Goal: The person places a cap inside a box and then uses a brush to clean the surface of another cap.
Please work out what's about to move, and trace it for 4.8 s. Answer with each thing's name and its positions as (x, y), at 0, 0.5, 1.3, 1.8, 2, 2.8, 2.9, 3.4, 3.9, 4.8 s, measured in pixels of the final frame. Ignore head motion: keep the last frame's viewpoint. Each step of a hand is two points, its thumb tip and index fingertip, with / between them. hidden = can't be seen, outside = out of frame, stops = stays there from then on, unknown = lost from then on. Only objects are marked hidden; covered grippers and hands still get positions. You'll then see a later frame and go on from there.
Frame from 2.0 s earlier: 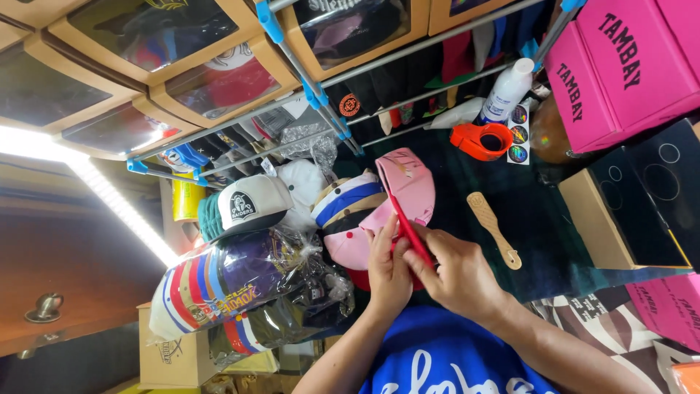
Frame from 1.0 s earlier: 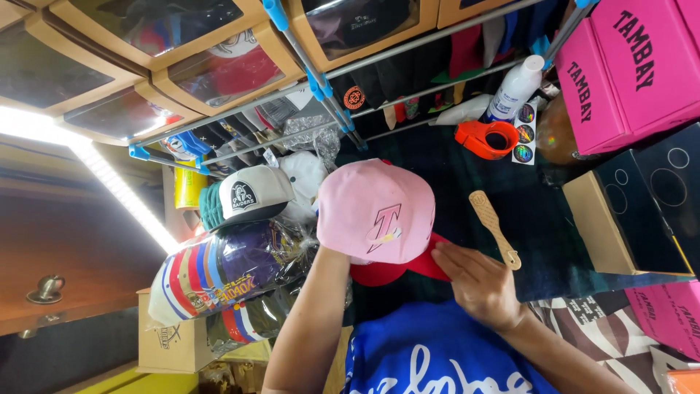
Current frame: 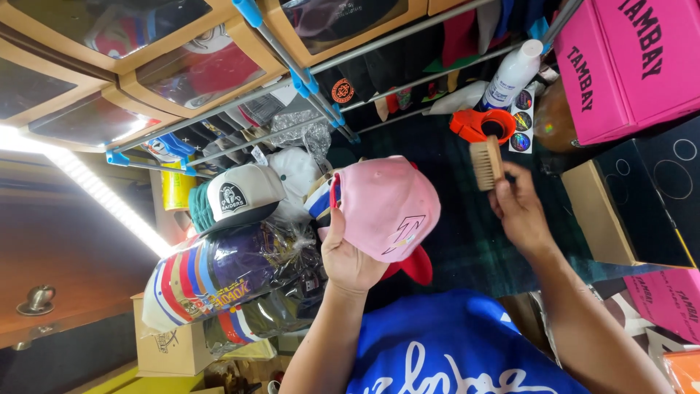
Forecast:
pink cap with red brim: (386, 211) (390, 214) (388, 224) (398, 219) (399, 224) (392, 202) (392, 212) (406, 211) (406, 224) (360, 205)
wooden brush: (491, 173) (438, 175) (448, 163) (437, 201) (449, 171) (482, 158) (495, 161) (457, 174) (463, 167) (418, 210)
left hand: (333, 207)/(368, 180) (335, 206)/(376, 177) (329, 233)/(367, 207) (381, 248)/(385, 190) (385, 255)/(390, 200) (387, 264)/(392, 210) (334, 226)/(373, 189) (421, 261)/(424, 204) (378, 242)/(390, 211) (416, 249)/(417, 235)
right hand: (504, 179)/(498, 167) (437, 192)/(448, 169) (456, 164)/(450, 149) (437, 213)/(427, 181) (454, 184)/(463, 171) (481, 172)/(487, 142) (508, 169)/(504, 140) (473, 183)/(483, 177) (467, 163)/(463, 152) (418, 223)/(408, 184)

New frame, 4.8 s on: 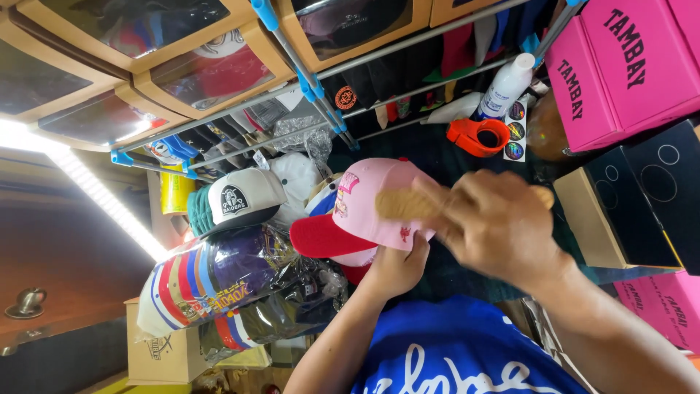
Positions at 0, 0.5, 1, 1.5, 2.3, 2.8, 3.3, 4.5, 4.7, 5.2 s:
pink cap with red brim: (363, 208) (368, 204) (374, 206) (401, 204) (395, 212) (458, 171) (418, 184) (419, 199) (420, 201) (390, 194)
wooden brush: (427, 205) (406, 270) (492, 197) (499, 220) stops
left hand: (418, 251)/(419, 237) (426, 258)/(433, 247) (413, 253)/(420, 239) (383, 245)/(389, 231) (434, 248)/(445, 225) (457, 263)/(456, 225) (393, 223)/(375, 179) (376, 240)/(369, 185) (365, 222)/(368, 182) (348, 236)/(380, 205)
right hand: (426, 219)/(416, 181) (400, 293)/(384, 249) (506, 219)/(503, 189) (489, 185)/(505, 159) (371, 269)/(357, 241) (516, 163)/(526, 149) (454, 231)/(473, 204) (466, 229)/(454, 209) (466, 230)/(455, 211) (448, 237)/(426, 235)

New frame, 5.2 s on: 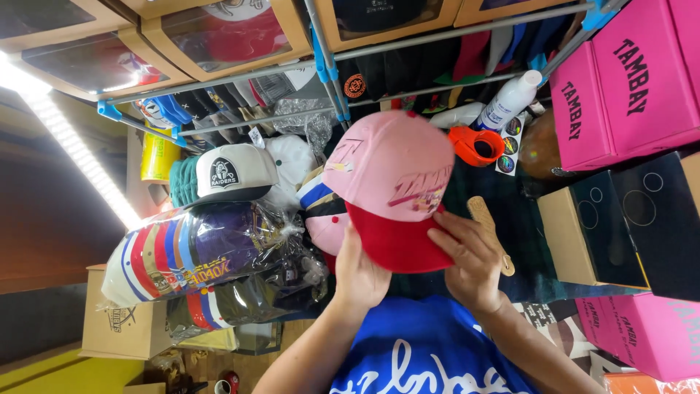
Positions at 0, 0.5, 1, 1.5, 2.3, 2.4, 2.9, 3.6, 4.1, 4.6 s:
pink cap with red brim: (396, 186) (393, 214) (366, 229) (345, 197) (332, 181) (330, 175) (333, 173) (330, 183) (320, 186) (320, 186)
left hand: (350, 222)/(385, 196) (333, 224)/(357, 219) (312, 264)/(304, 217) (304, 223)/(290, 195) (302, 219)/(299, 202) (298, 212)/(295, 197) (295, 218)/(289, 205) (307, 231)/(298, 213) (329, 248)/(315, 216) (580, 122)/(546, 61)
right hand: (446, 236)/(425, 232) (454, 188)/(437, 191) (392, 200)/(375, 194) (362, 219)/(379, 202) (354, 210)/(359, 191) (346, 216)/(358, 184) (363, 209)/(364, 188) (354, 222)/(349, 194) (372, 256)/(377, 213) (557, 184)/(655, 150)

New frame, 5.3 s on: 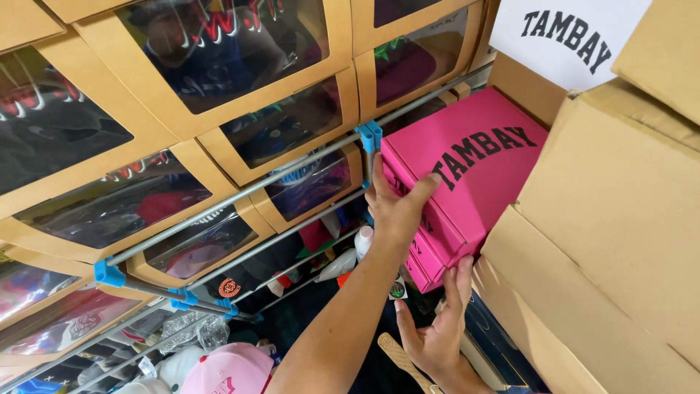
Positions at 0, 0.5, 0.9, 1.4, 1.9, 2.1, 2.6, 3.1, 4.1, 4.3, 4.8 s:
pink TAMBAY box: (465, 170) (459, 169) (434, 189) (397, 213) (364, 239) (345, 266) (353, 374) (367, 387) (362, 383) outside outside
left hand: (434, 176)/(377, 154) (421, 177)/(373, 157) (388, 204)/(341, 178) (341, 229)/(295, 204) (310, 278)/(262, 250) (292, 306)/(242, 278) outside/(264, 375) outside/(313, 390) outside outside outside
right hand: (400, 301)/(447, 270) (401, 312)/(448, 273) (399, 337)/(434, 300) (438, 331)/(484, 297) (444, 327)/(491, 281) (436, 333)/(469, 282) (385, 387)/(399, 351) outside/(413, 391) outside outside outside

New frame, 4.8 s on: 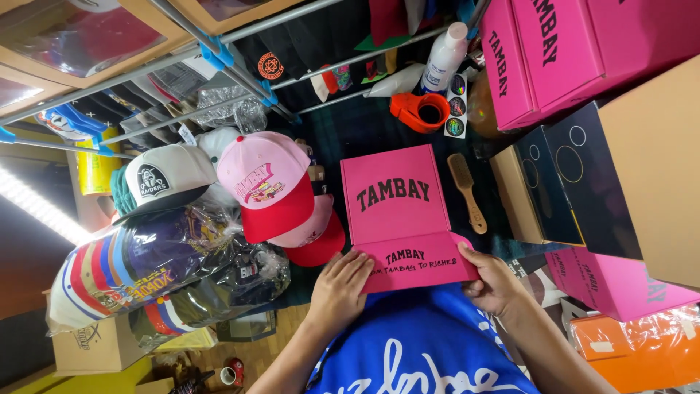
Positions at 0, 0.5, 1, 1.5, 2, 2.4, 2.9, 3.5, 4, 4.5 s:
pink cap with red brim: (267, 184) (267, 184) (267, 184) (267, 184) (267, 184) (243, 189) (327, 230) (380, 208) (379, 204) (381, 202)
pink TAMBAY box: (396, 213) (388, 206) (390, 194) (382, 170) (367, 147) stops
left hand: (358, 285)/(372, 260) (348, 259)/(353, 255) (318, 159)/(310, 161) (319, 79)/(279, 27) (248, 248)/(257, 250) (265, 232)/(267, 231) (310, 273)/(301, 229) (368, 259)/(351, 219) (375, 256)/(358, 225) (377, 252)/(364, 229)
right hand: (462, 245)/(451, 255) (450, 268)/(442, 228) (437, 252)/(444, 236) (437, 247)/(443, 238) (380, 234)/(388, 225) (299, 219)/(315, 195) (369, 266)/(383, 219) (420, 223)/(440, 182) (408, 227)/(419, 197) (382, 246)/(418, 196)

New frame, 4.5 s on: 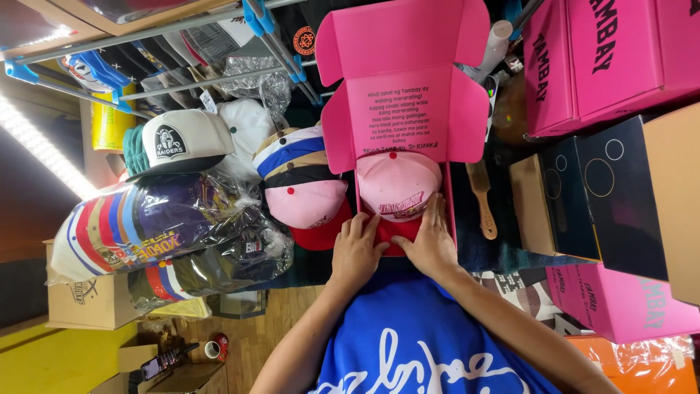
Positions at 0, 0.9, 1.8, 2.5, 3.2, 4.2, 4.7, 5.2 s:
pink TAMBAY box: (399, 142) (399, 142) (402, 155) (414, 211) (410, 187) (407, 194) (408, 196) (408, 177)
left hand: (387, 245)/(376, 220) (401, 237)/(390, 178) (362, 172)/(337, 147) (371, 228)/(358, 195) (372, 257)/(364, 222) (369, 217)/(361, 201) (362, 224)/(363, 209) (339, 205)/(351, 177)
right hand: (393, 240)/(436, 194) (396, 225)/(402, 174) (454, 150)/(463, 140) (449, 186)/(456, 167) (464, 184)/(458, 159) (448, 197)/(452, 173) (457, 223)/(456, 212) (477, 207)/(464, 172)

